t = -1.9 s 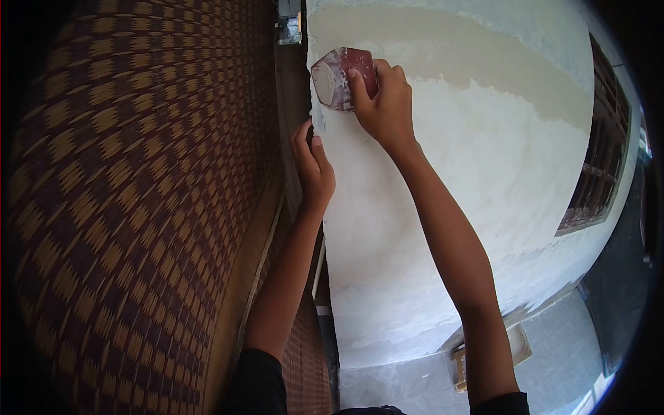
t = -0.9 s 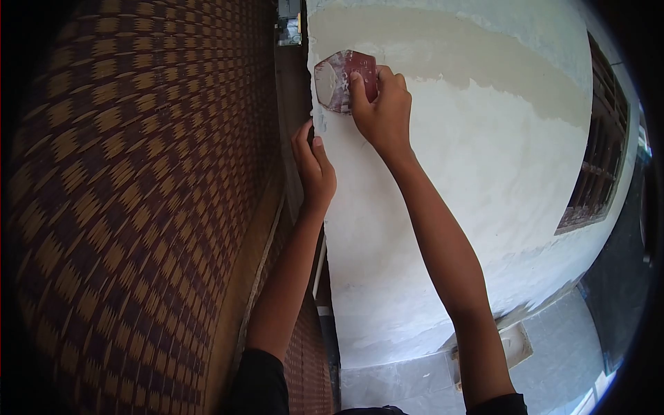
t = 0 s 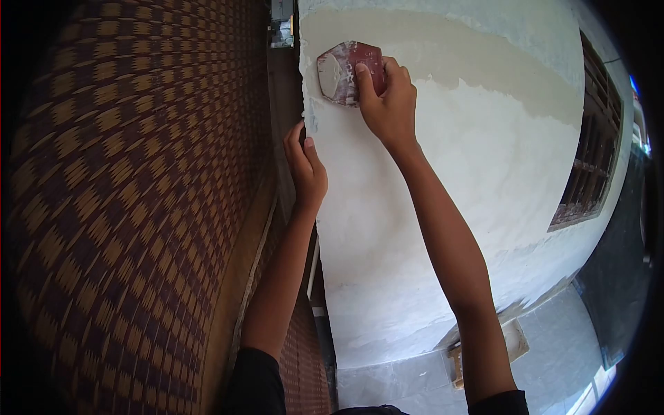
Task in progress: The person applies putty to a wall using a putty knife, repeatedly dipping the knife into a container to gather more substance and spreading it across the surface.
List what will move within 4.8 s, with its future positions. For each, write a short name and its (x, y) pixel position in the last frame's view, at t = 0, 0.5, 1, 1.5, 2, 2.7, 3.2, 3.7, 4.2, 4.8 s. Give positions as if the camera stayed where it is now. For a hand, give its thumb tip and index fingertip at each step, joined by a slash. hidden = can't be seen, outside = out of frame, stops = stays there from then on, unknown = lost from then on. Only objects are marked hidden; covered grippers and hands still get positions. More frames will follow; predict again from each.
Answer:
red putty scraper: (350, 73) (422, 74) (390, 78) (361, 71) (404, 67) (362, 65) (416, 66) (371, 63) (394, 64) (443, 68)
right hand: (361, 68)/(369, 66) (428, 68)/(432, 72) (399, 75)/(407, 78) (372, 68)/(381, 67) (411, 63)/(417, 69) (372, 61)/(381, 62) (423, 61)/(429, 67) (379, 60)/(389, 60) (406, 60)/(412, 62) (450, 61)/(453, 66)

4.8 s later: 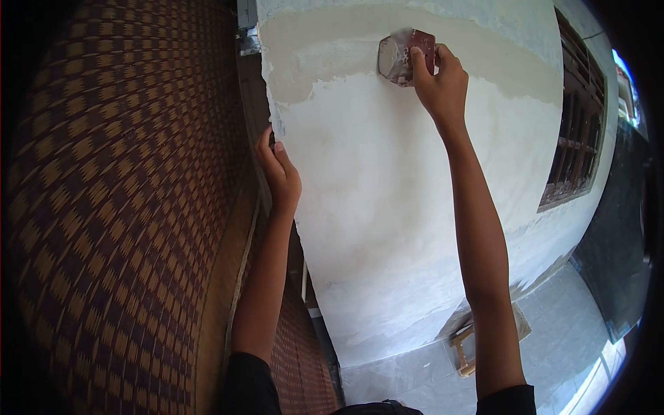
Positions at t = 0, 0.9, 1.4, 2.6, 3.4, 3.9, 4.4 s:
red putty scraper: (406, 57) (428, 56) (361, 54) (347, 53) (328, 60) (329, 56) (333, 48)
right hand: (411, 49)/(416, 54) (433, 50)/(434, 58) (370, 51)/(381, 51) (358, 46)/(367, 49) (338, 50)/(348, 53) (337, 48)/(347, 50) (343, 40)/(351, 42)

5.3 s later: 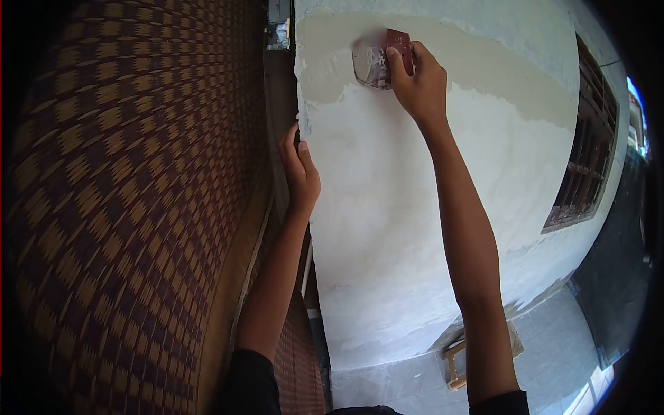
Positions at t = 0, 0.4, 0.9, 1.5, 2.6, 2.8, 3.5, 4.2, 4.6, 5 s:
red putty scraper: (383, 58) (370, 61) (384, 63) (409, 64) (489, 131) (513, 175) (556, 309) (539, 344) (522, 344) (511, 347)
left hand: (304, 143)/(297, 125) (303, 143)/(297, 125) (303, 143)/(297, 125) (303, 144)/(297, 125) (307, 147)/(295, 130) (367, 178)/(357, 159) (508, 301)/(508, 298) (498, 345)/(497, 344) (484, 362)/(481, 361) (475, 372)/(470, 368)
right hand: (389, 50)/(397, 54) (381, 54)/(390, 57) (395, 58)/(402, 63) (419, 59)/(425, 67) (502, 133)/(495, 132) (523, 180)/(517, 177) (560, 314)/(558, 308) (543, 343)/(541, 342) (525, 343)/(524, 343) (514, 346)/(511, 345)

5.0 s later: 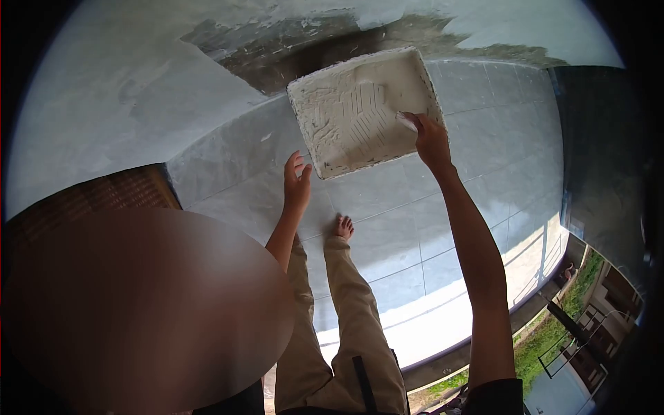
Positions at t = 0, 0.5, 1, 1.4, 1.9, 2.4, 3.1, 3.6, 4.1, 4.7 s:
red putty scraper: (409, 121) (402, 132) (394, 137) (391, 138) (388, 138) (404, 134) (409, 133) (395, 134) hidden hidden
left hand: (308, 166)/(298, 152) (317, 167)/(306, 152) (317, 167)/(308, 151) (317, 167)/(308, 151) (317, 168)/(307, 151) (318, 169)/(308, 151) (318, 172)/(307, 155) (259, 147)/(266, 129) unknown
right hand: (417, 122)/(410, 116) (413, 134)/(406, 129) (403, 133)/(399, 129) (402, 134)/(394, 130) (390, 133)/(384, 130) (401, 128)/(398, 122) (408, 126)/(398, 119) (409, 126)/(396, 113) unknown

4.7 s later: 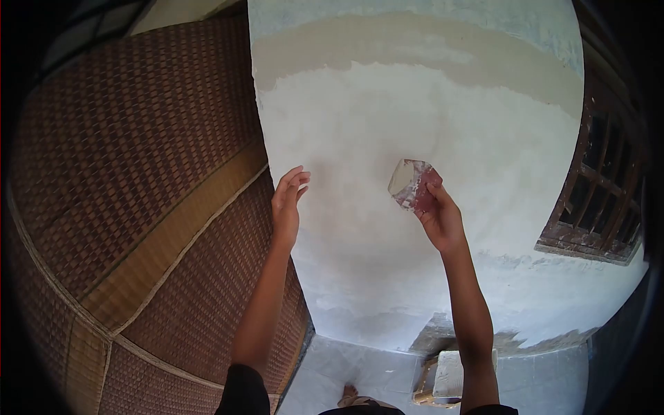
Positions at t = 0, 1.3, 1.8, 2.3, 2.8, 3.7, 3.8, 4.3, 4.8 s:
red putty scraper: (414, 186) (271, 89) (279, 89) (284, 94) (286, 99) (284, 90) (291, 85) (286, 80) (314, 74)
left hand: (294, 179)/(302, 168) (265, 126)/(259, 112) stops
right hand: (432, 184)/(423, 172) (274, 104)/(262, 92) (279, 105)/(270, 92) (281, 108)/(276, 96) (283, 114)/(278, 102) (285, 92)/(289, 87) (290, 82)/(299, 80) (286, 76)/(297, 70) (314, 70)/(327, 67)

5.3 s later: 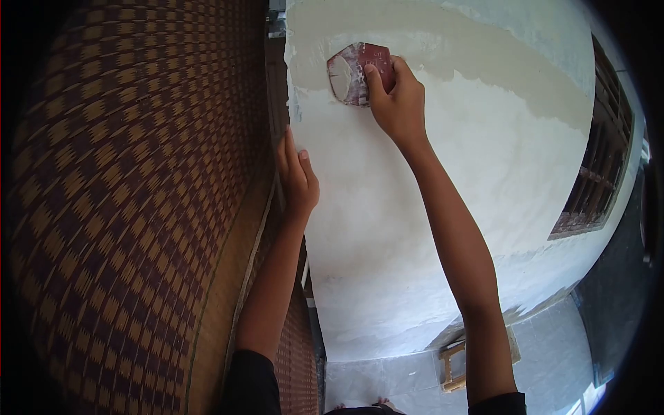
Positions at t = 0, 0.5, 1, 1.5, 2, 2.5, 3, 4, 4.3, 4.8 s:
red putty scraper: (360, 74) (395, 71) (414, 71) (362, 69) (384, 70) (395, 72) (412, 69) (427, 72) (386, 66) (411, 68)
right hand: (371, 67)/(379, 64) (405, 66)/(410, 64) (424, 67)/(431, 66) (372, 63)/(381, 60) (401, 65)/(406, 65) (407, 69)/(411, 67) (420, 65)/(423, 66) (437, 69)/(442, 71) (401, 65)/(407, 64) (421, 66)/(426, 64)

